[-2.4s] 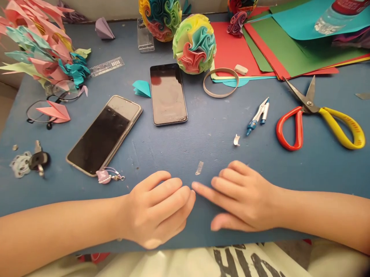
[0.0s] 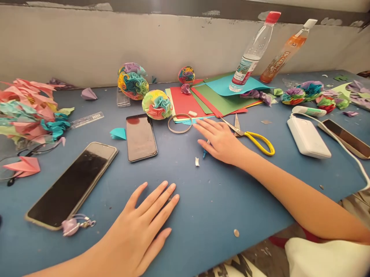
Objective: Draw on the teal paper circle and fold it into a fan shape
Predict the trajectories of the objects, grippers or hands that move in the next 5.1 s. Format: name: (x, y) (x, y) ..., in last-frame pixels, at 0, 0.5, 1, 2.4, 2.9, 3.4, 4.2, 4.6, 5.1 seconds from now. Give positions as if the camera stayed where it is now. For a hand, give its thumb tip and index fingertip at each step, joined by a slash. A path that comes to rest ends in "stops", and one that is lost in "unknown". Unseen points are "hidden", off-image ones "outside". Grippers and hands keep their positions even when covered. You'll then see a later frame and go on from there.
thin tape roll: (180, 123) (228, 97) (272, 99) stops
green and white glue stick: (309, 112) (309, 112) (309, 112) (309, 112) (290, 106) (259, 87) (174, 178) (169, 195) (168, 183)
left hand: (167, 224)/(182, 198) (168, 224)/(181, 200) (168, 225)/(182, 199) (162, 213)/(177, 190) (161, 213)/(179, 194) (143, 200)/(159, 194) (129, 204)/(140, 194) (128, 221)/(138, 214) (124, 237)/(134, 233)
right hand: (201, 137)/(196, 124) (236, 111)/(228, 115) (218, 123)/(219, 119) (218, 123)/(216, 120) (290, 112)/(293, 106) (256, 102)/(244, 85) (166, 197)/(166, 163) (160, 224)/(159, 174) (156, 244)/(158, 181)

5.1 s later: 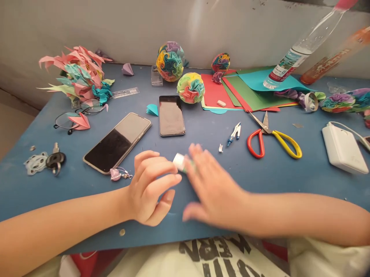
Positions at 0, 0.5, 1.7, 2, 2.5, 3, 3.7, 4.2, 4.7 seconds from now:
green and white glue stick: (185, 164) (326, 121) stops
pastel yellow-green paper flower ball: (191, 88) (191, 88) (191, 88) (179, 82) (171, 82) stops
bright rainbow paper flower ball: (221, 62) (221, 62) (221, 62) (221, 62) (223, 59) (227, 54) (198, 168) (206, 153) (226, 131)
left hand: (165, 187)/(179, 183) (176, 192)/(187, 199) (187, 187)/(197, 167) (184, 183)/(198, 164) (183, 181)/(197, 167) (176, 175)/(190, 169) (163, 156)/(175, 154) (166, 156)/(176, 155) (185, 180)/(200, 170)
right hand: (183, 203)/(187, 155) (193, 177)/(190, 158) (218, 98)/(217, 93) (179, 91)/(177, 65) (204, 37)/(209, 40) (218, 60)/(228, 43) (200, 188)/(193, 152) (203, 173)/(202, 135) (269, 108)/(225, 124)

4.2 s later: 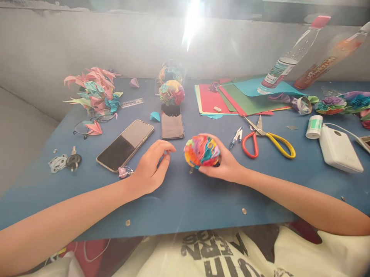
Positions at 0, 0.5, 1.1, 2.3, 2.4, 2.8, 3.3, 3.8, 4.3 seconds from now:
bright rainbow paper flower ball: (202, 152) (213, 136) (296, 104) stops
left hand: (166, 155)/(175, 154) (183, 177)/(197, 169) (183, 174)/(197, 167) (179, 173)/(196, 167) stops
right hand: (198, 169)/(198, 137) (250, 112)/(215, 127) (218, 133)/(212, 141) unknown

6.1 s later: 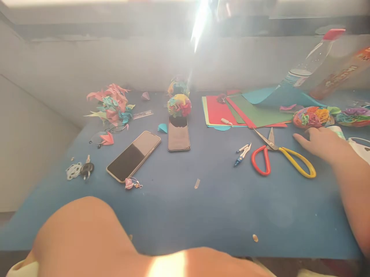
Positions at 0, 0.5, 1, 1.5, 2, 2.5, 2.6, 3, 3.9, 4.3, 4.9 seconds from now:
teal folded paper circle: (162, 128) (162, 128) (162, 128) (162, 128) (162, 128) (159, 131) (160, 131) (182, 149) (197, 185) stops
right hand: (294, 134)/(305, 138) (294, 134)/(301, 136) (314, 144)/(311, 141) (311, 139)/(311, 138) (289, 126)/(285, 127) (265, 135)/(261, 136) (265, 135)/(261, 135) (240, 154)/(234, 151) (205, 188)/(203, 183) (204, 204)/(197, 190) (204, 187)/(201, 175)

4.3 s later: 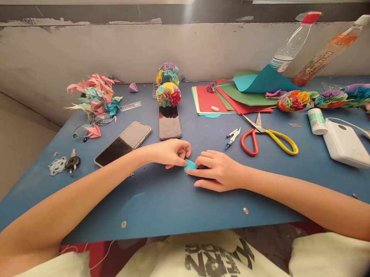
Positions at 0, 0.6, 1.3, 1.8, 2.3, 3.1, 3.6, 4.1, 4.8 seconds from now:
teal folded paper circle: (190, 166) (189, 172) (195, 171) (210, 175) (215, 174) (212, 169) (197, 161) (188, 164) (193, 162)
left hand: (186, 165)/(186, 160) (185, 160)/(190, 158) (184, 166)/(188, 167) (207, 170)/(197, 164) (200, 162)/(196, 162) (202, 160)/(200, 159) (197, 158)/(199, 153) (187, 161)/(190, 163) (195, 166)/(198, 162)
right hand: (196, 185)/(189, 173) (196, 169)/(193, 159) (199, 155)/(209, 162) (202, 159)/(196, 155) (210, 167)/(198, 160) (206, 161)/(198, 155) (209, 160)/(202, 159) unknown

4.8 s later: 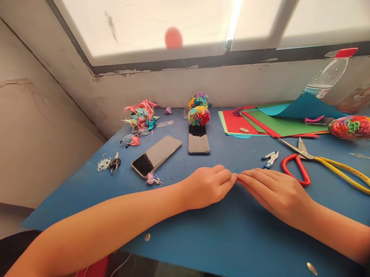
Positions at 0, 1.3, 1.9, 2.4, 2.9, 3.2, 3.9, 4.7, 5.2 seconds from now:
teal folded paper circle: (235, 172) (236, 171) (242, 175) (232, 174) (223, 176) (223, 179) (222, 184) stops
left hand: (231, 182)/(233, 179) (235, 182)/(238, 181) (237, 186)/(242, 185) (225, 184)/(236, 182) (213, 178)/(221, 180) (214, 181)/(225, 176) (215, 184)/(224, 179) (215, 183)/(224, 175) (215, 187)/(219, 185)
right hand: (246, 182)/(241, 182) (248, 182)/(242, 176) (247, 183)/(241, 184) (244, 187)/(239, 185) (234, 189)/(236, 187) (234, 191)/(231, 192) (231, 198)/(228, 196) (238, 191)/(230, 186) (234, 197)/(224, 183)

